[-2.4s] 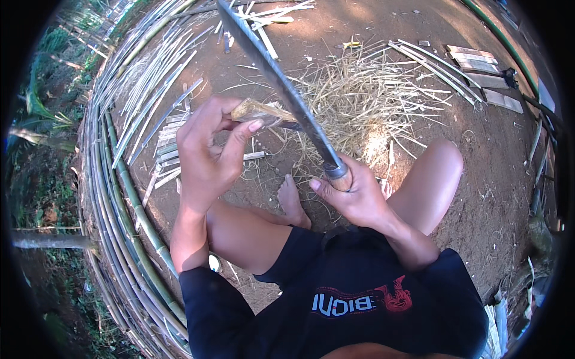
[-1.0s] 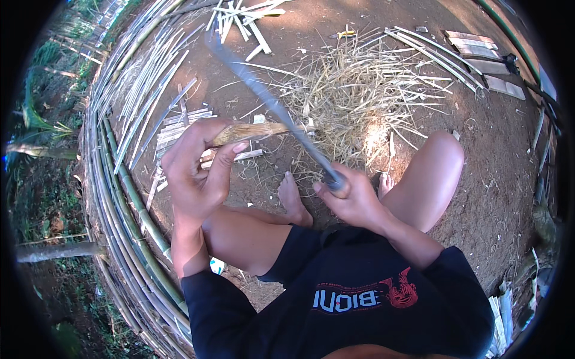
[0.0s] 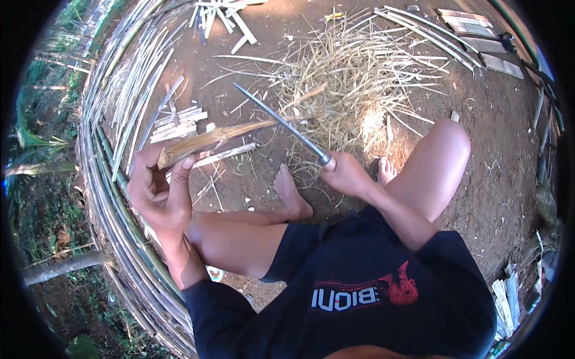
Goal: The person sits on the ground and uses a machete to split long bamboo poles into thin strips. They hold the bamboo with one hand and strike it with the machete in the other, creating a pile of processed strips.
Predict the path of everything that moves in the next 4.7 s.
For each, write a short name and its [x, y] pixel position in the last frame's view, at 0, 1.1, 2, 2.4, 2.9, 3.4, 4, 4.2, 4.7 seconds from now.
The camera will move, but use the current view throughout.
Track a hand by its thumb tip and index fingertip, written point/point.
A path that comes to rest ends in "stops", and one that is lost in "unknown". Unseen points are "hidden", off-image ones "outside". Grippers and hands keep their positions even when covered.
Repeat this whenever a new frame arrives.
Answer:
machete: [289, 127] [301, 129] [296, 133] [279, 137] [304, 129] [311, 135] [330, 131] [317, 136] [309, 137]
long bamboo strip with dark skin: [225, 134] [218, 119] [215, 128] [226, 138] [235, 125] [241, 128] [230, 129] stops
left hand: [186, 156]/[171, 145] [146, 141]/[138, 133] [104, 146]/[127, 141] [107, 151]/[138, 162] [106, 134]/[130, 147] [107, 141]/[125, 156] [97, 148]/[116, 152] [102, 145]/[120, 140] [107, 139]/[121, 137]
right hand: [322, 168]/[326, 167] [324, 158]/[326, 157] [314, 166]/[319, 163] [308, 166]/[310, 161] [318, 158]/[320, 156] [322, 158]/[323, 157] [338, 151]/[341, 151] [324, 154]/[327, 157] [316, 163]/[320, 167]

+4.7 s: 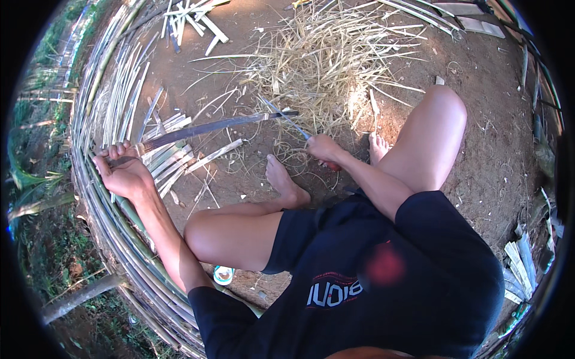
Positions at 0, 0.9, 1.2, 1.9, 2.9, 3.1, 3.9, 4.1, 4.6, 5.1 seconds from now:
machete: [292, 125] [265, 135] [284, 129] [281, 129] [304, 126] [305, 126] [303, 130] [298, 127] [309, 129] [307, 133]
long bamboo strip with dark skin: [207, 128] [202, 138] [201, 140] [210, 130] [205, 130] [204, 126] [204, 126] [210, 125] [198, 138] [203, 106]
left hand: [94, 162]/[105, 157] [94, 173]/[108, 172] [93, 174]/[107, 173] [91, 163]/[106, 163] [87, 160]/[104, 158] [85, 158]/[102, 159] [83, 152]/[102, 152] [87, 151]/[106, 151] [68, 179]/[84, 182] [60, 38]/[88, 25]
right hand: [303, 150]/[308, 153] [299, 152]/[302, 151] [302, 155]/[307, 157] [303, 156]/[308, 158] [319, 148]/[319, 153] [313, 153]/[316, 156] [317, 152]/[319, 152] [322, 152]/[322, 154] [322, 153]/[327, 149] [286, 164]/[284, 159]

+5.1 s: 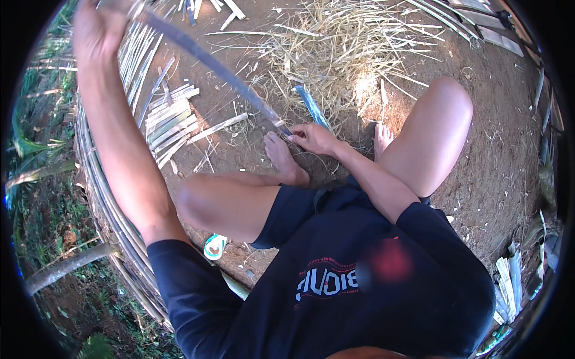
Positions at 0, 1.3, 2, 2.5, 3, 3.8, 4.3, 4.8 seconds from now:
machete: [315, 112] [314, 112] [315, 103] [272, 61] [241, 103] [286, 103] [306, 102] [254, 95]
long bamboo strip with dark skin: [216, 67] [235, 64] [199, 61] [201, 56] [195, 97] [197, 100] [196, 96] [207, 97]
right hand: [290, 139]/[289, 135] [322, 135]/[330, 125] [315, 118]/[317, 121] [292, 124]/[297, 119] [285, 146]/[290, 136] [318, 123]/[320, 120] [313, 123]/[318, 119] [283, 133]/[287, 126]

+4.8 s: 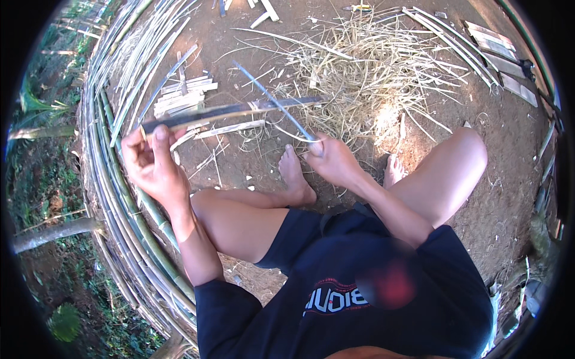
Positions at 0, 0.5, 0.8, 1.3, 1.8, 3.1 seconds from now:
machete: [283, 109] [277, 132] [263, 155] [293, 141] [308, 126] [298, 125]
long bamboo strip with dark skin: [243, 109] [258, 118] [257, 121] [253, 117] [243, 106] [247, 102]
left hand: [158, 128]/[148, 127] [175, 148]/[159, 139] [177, 154]/[161, 149] [168, 146]/[153, 149] [140, 135]/[139, 134] [143, 133]/[141, 114]
right hand: [306, 156]/[311, 149] [318, 169]/[327, 166] [315, 190]/[322, 185] [325, 191]/[334, 187] [338, 155]/[338, 153] [331, 160]/[330, 152]

